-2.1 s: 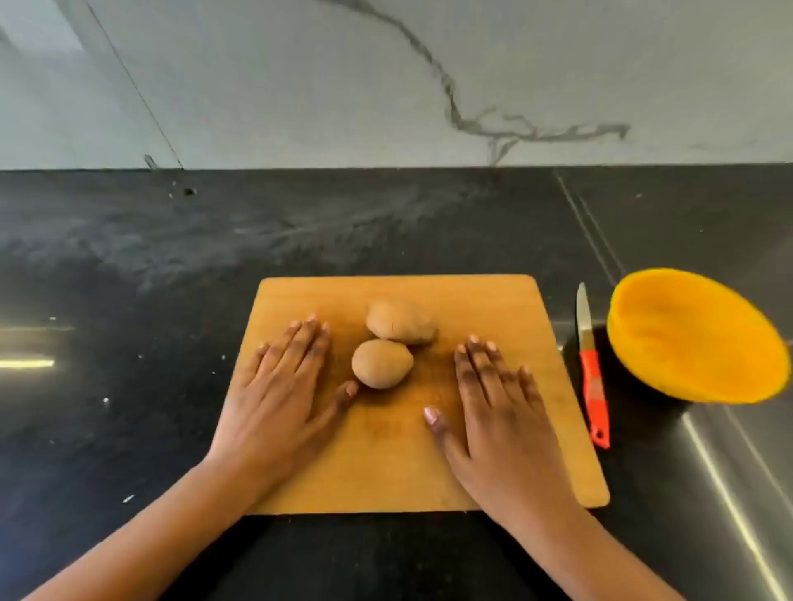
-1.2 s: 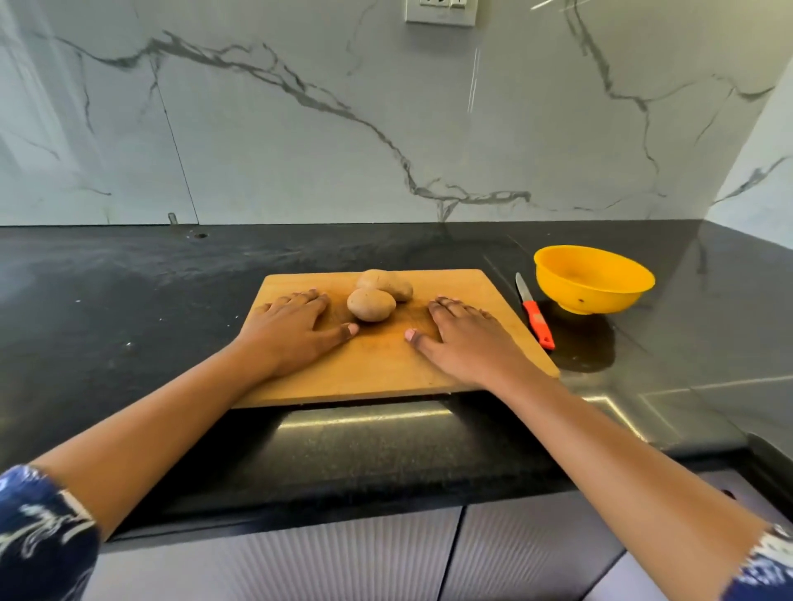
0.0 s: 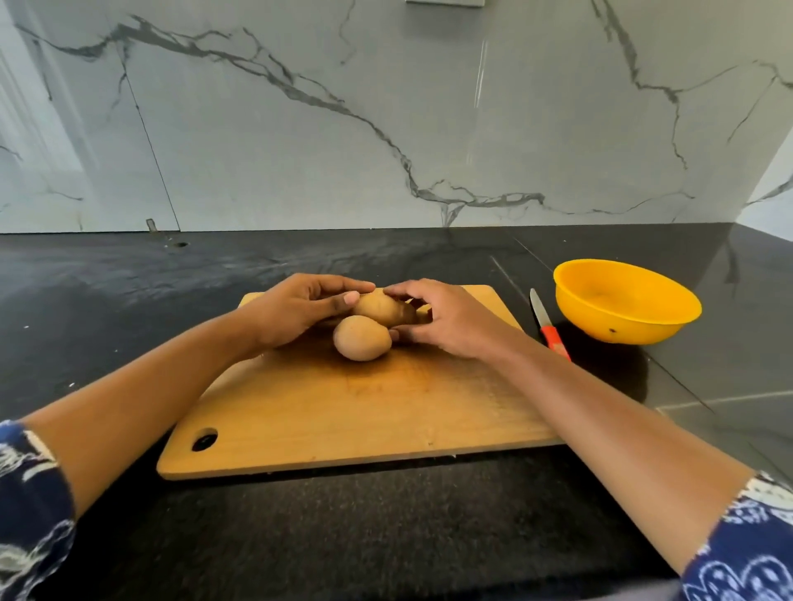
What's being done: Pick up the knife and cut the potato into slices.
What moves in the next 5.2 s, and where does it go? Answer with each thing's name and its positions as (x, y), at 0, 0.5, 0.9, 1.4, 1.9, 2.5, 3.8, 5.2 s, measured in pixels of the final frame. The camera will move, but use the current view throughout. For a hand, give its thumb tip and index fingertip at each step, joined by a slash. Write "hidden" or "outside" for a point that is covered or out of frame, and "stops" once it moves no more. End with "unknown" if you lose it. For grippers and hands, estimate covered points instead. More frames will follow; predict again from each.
red-handled knife: (548, 328) (547, 329) (547, 329) (546, 330) (542, 310) (424, 299) (383, 333) (380, 318)
round potato: (362, 337) (363, 337) (362, 334) (363, 335) (363, 335) (347, 323) (345, 320) (339, 317)
oblong potato: (384, 309) (433, 309) (463, 293) stops
left hand: (366, 295)/(381, 289) (363, 364)/(374, 310) (362, 361)/(369, 311) (360, 359)/(367, 313) (369, 355)/(371, 312) (347, 340)/(346, 298) (351, 336)/(344, 301) (342, 325)/(339, 294)
right hand: (385, 332)/(381, 286) (428, 334)/(429, 288) (446, 313)/(473, 269) (551, 334)/(554, 328) (543, 311)/(551, 309) (430, 299)/(429, 312) (390, 345)/(382, 346) (383, 321)/(369, 300)

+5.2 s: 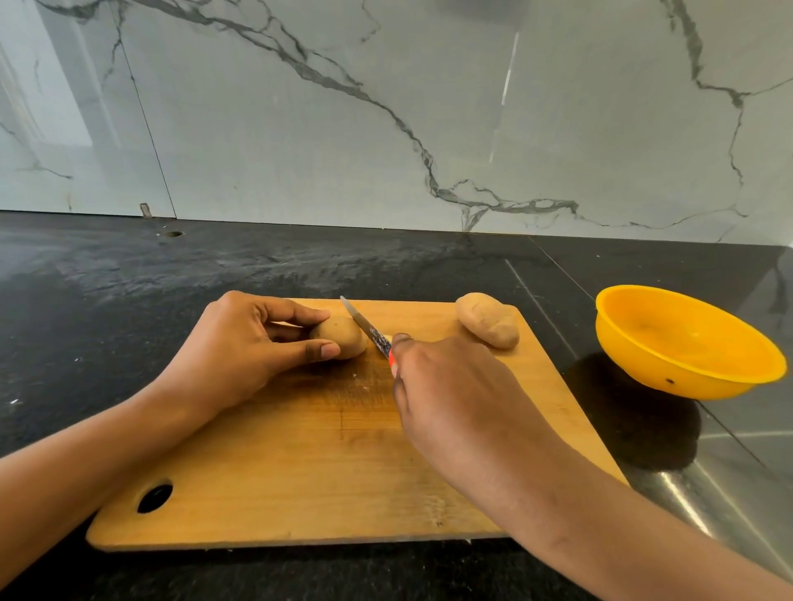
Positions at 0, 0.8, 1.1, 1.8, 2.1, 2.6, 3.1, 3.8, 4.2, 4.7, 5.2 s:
red-handled knife: (385, 348) (416, 393) (402, 350) (374, 348) (361, 331) (359, 340) (381, 396) (368, 332) (364, 334) (357, 338) (354, 344)
right hand: (389, 352)/(374, 323) (416, 399)/(401, 361) (397, 342)/(385, 317) (375, 370)/(368, 350) (365, 346)/(363, 345) (365, 357)/(364, 368) (396, 426)/(377, 396) (367, 343)/(353, 306) (362, 353)/(359, 270) (359, 342)/(349, 300) (358, 353)/(349, 334)

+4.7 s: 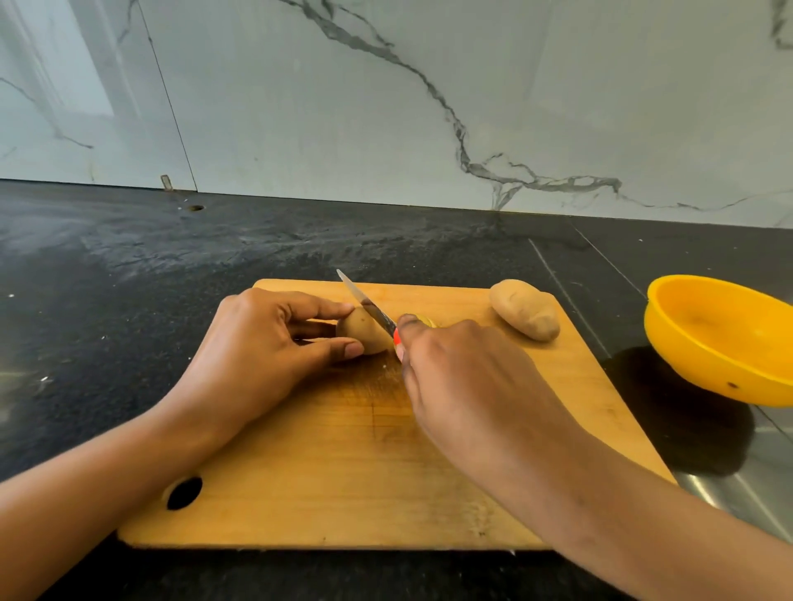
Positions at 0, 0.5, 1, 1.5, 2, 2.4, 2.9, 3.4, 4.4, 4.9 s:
red-handled knife: (389, 327) (385, 334) (388, 350) (396, 363) (438, 370) (423, 337) (395, 356) (391, 354) (378, 341) (385, 369)
left hand: (366, 351)/(360, 306) (363, 352)/(361, 308) (360, 350)/(358, 305) (361, 344)/(357, 304) (364, 349)/(360, 306) (363, 351)/(359, 302) (361, 349)/(353, 310) (358, 348)/(353, 310) (360, 347)/(365, 322) (354, 343)/(352, 309)
right hand: (392, 332)/(381, 286) (390, 344)/(379, 321) (390, 371)/(386, 352) (407, 395)/(398, 397) (425, 381)/(440, 394) (425, 349)/(419, 354) (394, 369)/(405, 341) (391, 373)/(401, 339) (392, 364)/(387, 355) (397, 407)/(392, 408)

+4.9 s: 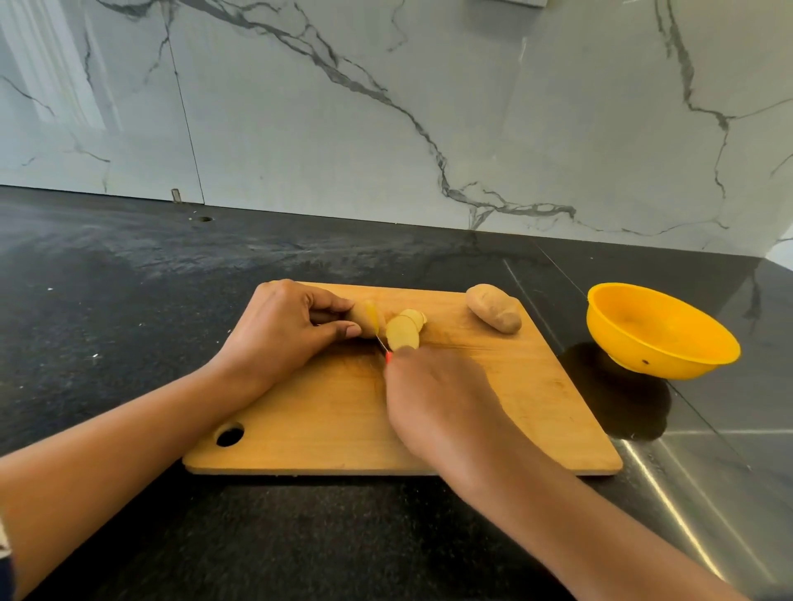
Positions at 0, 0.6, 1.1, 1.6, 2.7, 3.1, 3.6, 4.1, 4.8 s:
red-handled knife: (384, 348) (424, 338) (391, 341) (427, 306) (427, 321) (415, 326) (410, 336) (392, 345) (377, 345)
round potato: (363, 318) (358, 320) (362, 320) (361, 319) (360, 328) (340, 330) (332, 323) (342, 321) (341, 325)
left hand: (358, 329)/(356, 302) (360, 328)/(359, 301) (362, 331)/(367, 309) (364, 327)/(363, 290) (356, 351)/(371, 315) (347, 318)/(346, 294) (341, 338)/(351, 298) (346, 349)/(345, 304) (344, 346)/(342, 302)
right hand: (393, 377)/(389, 380) (419, 342)/(418, 336) (393, 348)/(398, 323) (419, 316)/(424, 303) (427, 324)/(430, 321) (412, 331)/(414, 320) (408, 334)/(409, 323) (391, 341)/(392, 333) (366, 347)/(373, 335)

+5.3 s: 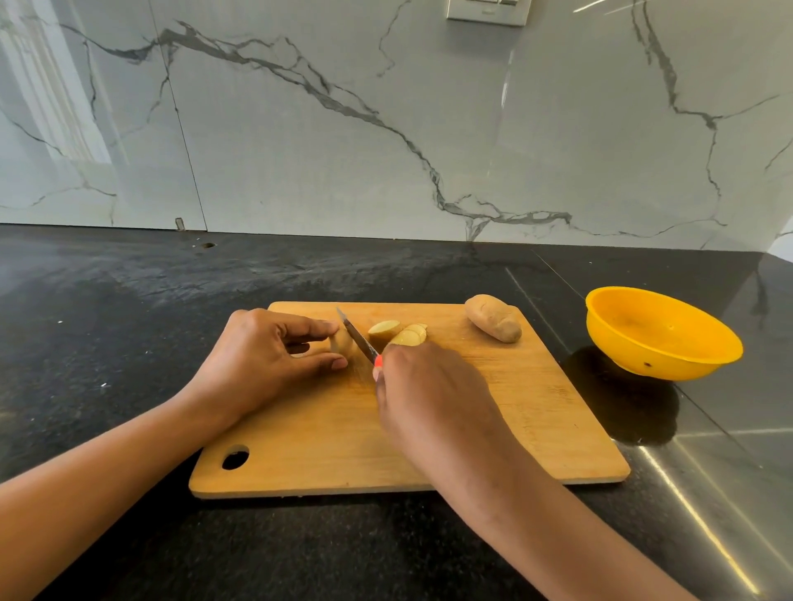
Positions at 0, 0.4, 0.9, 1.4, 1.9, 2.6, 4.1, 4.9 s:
red-handled knife: (373, 356) (367, 351) (381, 367) (402, 338) (449, 336) (461, 342) (461, 340) (397, 365)
round potato: (342, 342) (341, 341) (338, 341) (339, 343) (341, 340) (358, 337) (357, 347) (354, 346)
left hand: (347, 362)/(341, 322) (346, 360)/(341, 321) (341, 360)/(335, 325) (344, 363)/(340, 325) (346, 360)/(344, 321) (415, 316)/(436, 316) (363, 374)/(364, 324) (362, 366)/(352, 330)
right hand: (370, 371)/(371, 364) (364, 365)/(367, 363) (384, 378)/(386, 380) (401, 339)/(394, 312) (449, 344)/(449, 300) (469, 351)/(456, 335) (466, 345)/(459, 325) (399, 367)/(396, 322)

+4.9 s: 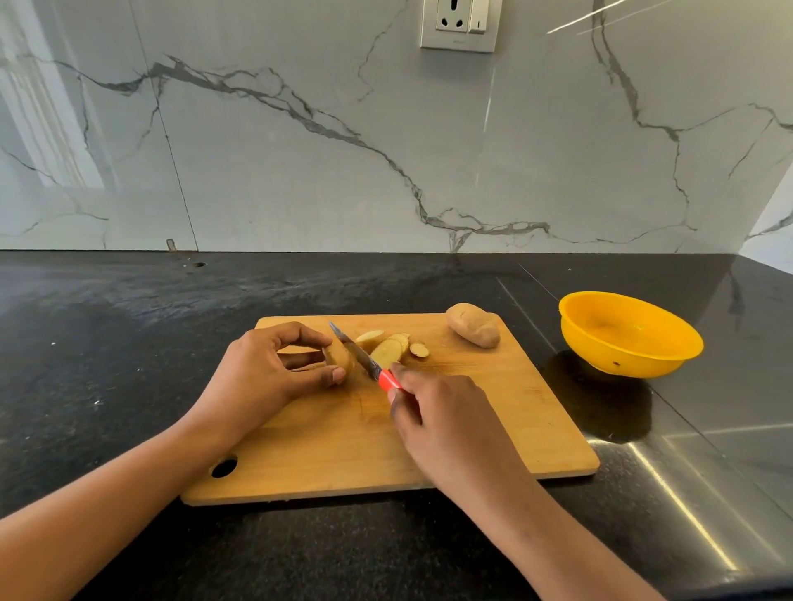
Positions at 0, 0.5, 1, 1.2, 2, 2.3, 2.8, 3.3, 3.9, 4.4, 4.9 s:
red-handled knife: (377, 372) (371, 369) (368, 367) (366, 368) (359, 375) (370, 398) (384, 369) (361, 371) (349, 362) (348, 361) (350, 373)
right hand: (378, 373)/(375, 331) (372, 368)/(368, 322) (368, 366)/(363, 325) (362, 370)/(361, 321) (359, 380)/(352, 355) (379, 402)/(367, 360) (385, 365)/(381, 333) (361, 366)/(357, 322) (352, 366)/(347, 332) (355, 361)/(347, 330) (354, 378)/(344, 354)

